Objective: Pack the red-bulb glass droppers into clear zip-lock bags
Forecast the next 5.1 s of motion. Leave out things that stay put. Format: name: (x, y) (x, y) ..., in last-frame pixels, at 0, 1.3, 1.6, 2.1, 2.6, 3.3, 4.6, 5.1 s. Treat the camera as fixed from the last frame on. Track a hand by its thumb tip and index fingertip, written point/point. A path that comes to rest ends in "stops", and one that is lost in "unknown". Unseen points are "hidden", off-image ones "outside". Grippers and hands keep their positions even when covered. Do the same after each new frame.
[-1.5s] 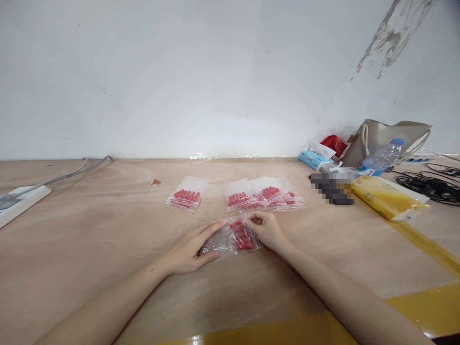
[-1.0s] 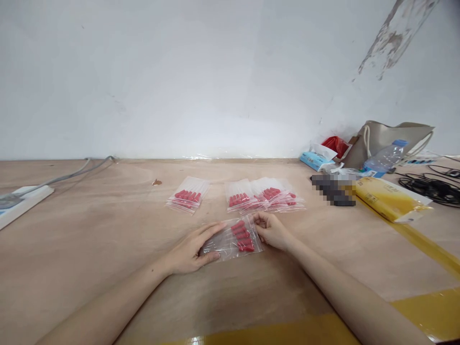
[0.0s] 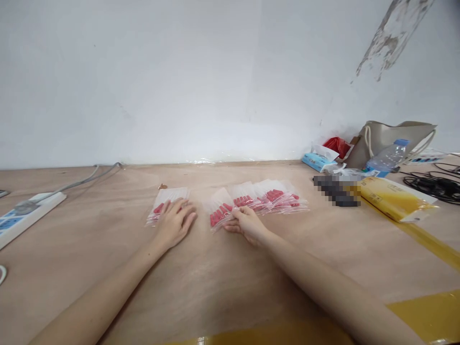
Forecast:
zip-lock bag of red-bulb droppers: (219, 209) (213, 202) (214, 201) (215, 201) (213, 200) (214, 202) (191, 202) (186, 203)
zip-lock bag of red-bulb droppers: (167, 202) (170, 202) (170, 202) (170, 202) (170, 202) (170, 202) (169, 193) (212, 202)
zip-lock bag of red-bulb droppers: (155, 218) (163, 214) stops
left hand: (194, 214)/(195, 209) (203, 215)/(207, 211) (203, 217)/(206, 216) (204, 217)/(205, 217) (204, 218)/(206, 218) (203, 215)/(199, 220) (176, 192)/(171, 190) (219, 206)/(215, 201)
right hand: (232, 210)/(236, 210) (230, 210)/(228, 212) (231, 210)/(229, 212) (228, 210)/(226, 213) (209, 215)/(211, 217) (231, 208)/(231, 212) (189, 224)/(183, 212) (231, 214)/(222, 209)

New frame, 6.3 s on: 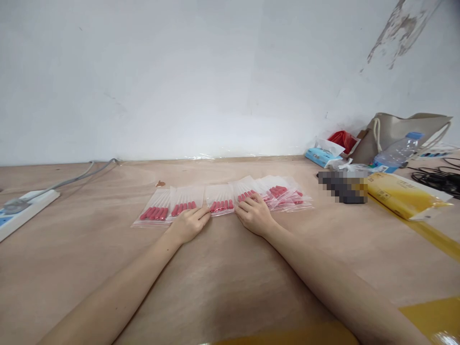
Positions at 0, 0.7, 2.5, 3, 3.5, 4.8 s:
zip-lock bag of red-bulb droppers: (185, 201) (185, 201) (185, 201) (185, 201) (174, 202) (152, 206)
zip-lock bag of red-bulb droppers: (221, 200) (218, 197) (218, 200) (207, 198) (189, 197) (218, 206)
zip-lock bag of red-bulb droppers: (155, 208) (155, 208) hidden hidden (138, 183) (172, 201)
left hand: (207, 215)/(211, 216) (223, 212)/(223, 214) unknown
right hand: (238, 207)/(238, 210) (230, 210)/(230, 212) (223, 220)/(213, 209) (206, 214)/(198, 204) (187, 223)/(179, 207) (234, 215)/(229, 215)

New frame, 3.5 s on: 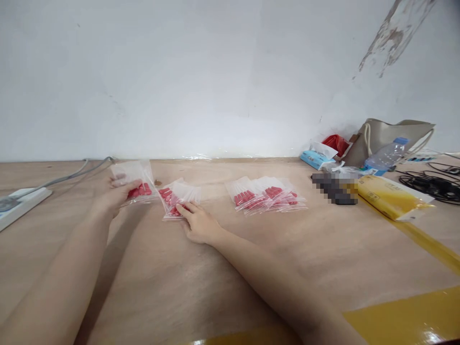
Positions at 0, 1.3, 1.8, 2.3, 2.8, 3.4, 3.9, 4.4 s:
zip-lock bag of red-bulb droppers: (170, 201) (149, 205) stops
zip-lock bag of red-bulb droppers: (186, 196) (215, 206) (215, 201) (215, 201) (214, 201) (213, 199) (214, 200) (210, 205)
zip-lock bag of red-bulb droppers: (134, 182) (168, 200) stops
left hand: (143, 180)/(128, 174) (188, 202)/(185, 193) (206, 218)/(212, 214) (202, 218)/(206, 219) (203, 218)/(206, 218) (206, 217)/(209, 217) (202, 217)/(205, 217) (201, 217)/(212, 210)
right hand: (183, 223)/(176, 206) (230, 215)/(226, 215) (230, 213)/(227, 215) (233, 210)/(233, 213) (235, 209)/(234, 214) (210, 215)/(212, 218) (226, 210)/(225, 214) (227, 215)/(227, 216)

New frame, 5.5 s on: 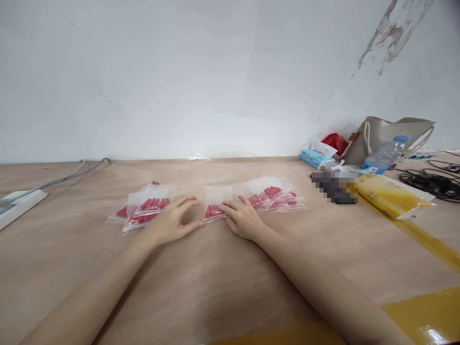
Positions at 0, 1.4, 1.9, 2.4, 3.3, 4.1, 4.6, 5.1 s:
zip-lock bag of red-bulb droppers: (218, 202) (219, 201) (219, 200) (216, 200) (179, 194) (166, 200) stops
zip-lock bag of red-bulb droppers: (242, 194) (242, 194) (242, 194) (242, 194) (246, 196) (219, 205) (221, 200) (221, 200)
left hand: (199, 222)/(200, 204) (206, 217)/(212, 216) (210, 218)/(216, 217) (202, 217)/(208, 216) (182, 199)/(180, 191) (216, 226)/(221, 215) (216, 223)/(219, 206) (211, 217)/(213, 219)
right hand: (229, 215)/(218, 207) (235, 209)/(233, 213) (218, 214)/(218, 218) (234, 207)/(235, 210) (244, 216)/(240, 202) (231, 218)/(224, 210) (222, 213)/(223, 210) (233, 214)/(229, 208)

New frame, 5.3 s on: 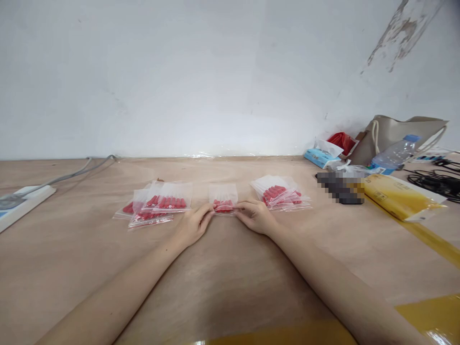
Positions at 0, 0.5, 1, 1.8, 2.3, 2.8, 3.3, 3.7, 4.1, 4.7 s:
zip-lock bag of red-bulb droppers: (224, 199) (223, 198) (223, 199) (221, 199) (220, 199) (211, 189) (186, 199) stops
zip-lock bag of red-bulb droppers: (272, 190) (272, 190) (272, 190) (272, 190) (272, 190) (269, 191) (247, 194) (233, 197) (229, 197) (228, 197)
left hand: (214, 215)/(217, 211) (211, 212)/(215, 211) (211, 213)/(216, 212) (210, 214)/(215, 214) (205, 213)/(209, 214) (196, 199)/(196, 203) (173, 210)/(167, 210) (213, 216)/(219, 207) (220, 213)/(225, 210) (218, 211)/(219, 215)
right hand: (238, 214)/(232, 209) (241, 208)/(237, 210) (232, 211)/(230, 212) (229, 207)/(228, 211) (241, 205)/(245, 207) (260, 206)/(264, 190) (247, 204)/(239, 203) (240, 208)/(233, 200) (238, 207)/(231, 205) (231, 211)/(229, 211)

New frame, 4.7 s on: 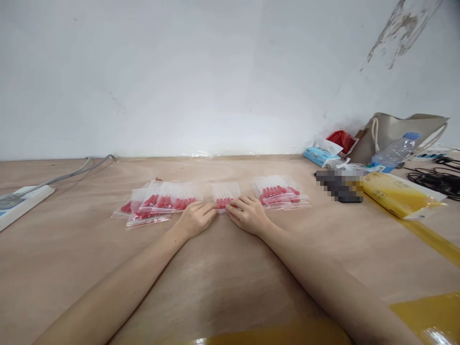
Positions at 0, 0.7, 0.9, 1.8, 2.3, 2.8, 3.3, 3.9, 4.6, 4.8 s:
zip-lock bag of red-bulb droppers: (226, 196) (228, 197) (226, 197) (217, 197) (200, 198) (183, 198) (179, 203) stops
zip-lock bag of red-bulb droppers: (272, 188) (272, 188) (272, 188) (270, 187) (269, 191) (240, 194) (229, 196) stops
left hand: (216, 211)/(218, 214) (216, 211)/(220, 214) (213, 212)/(217, 214) (205, 204)/(218, 198) (208, 213)/(208, 195) (209, 211)/(204, 208) (223, 211)/(225, 211) (217, 210)/(219, 212) (218, 211)/(217, 215) (217, 211)/(215, 216)
right hand: (230, 210)/(228, 210) (228, 209)/(227, 212) (236, 207)/(234, 210) (253, 212)/(252, 196) (276, 196)/(266, 196) (244, 202)/(234, 200) (241, 207)/(235, 206) (240, 207)/(240, 209) (236, 207)/(235, 213) (245, 206)/(244, 212)

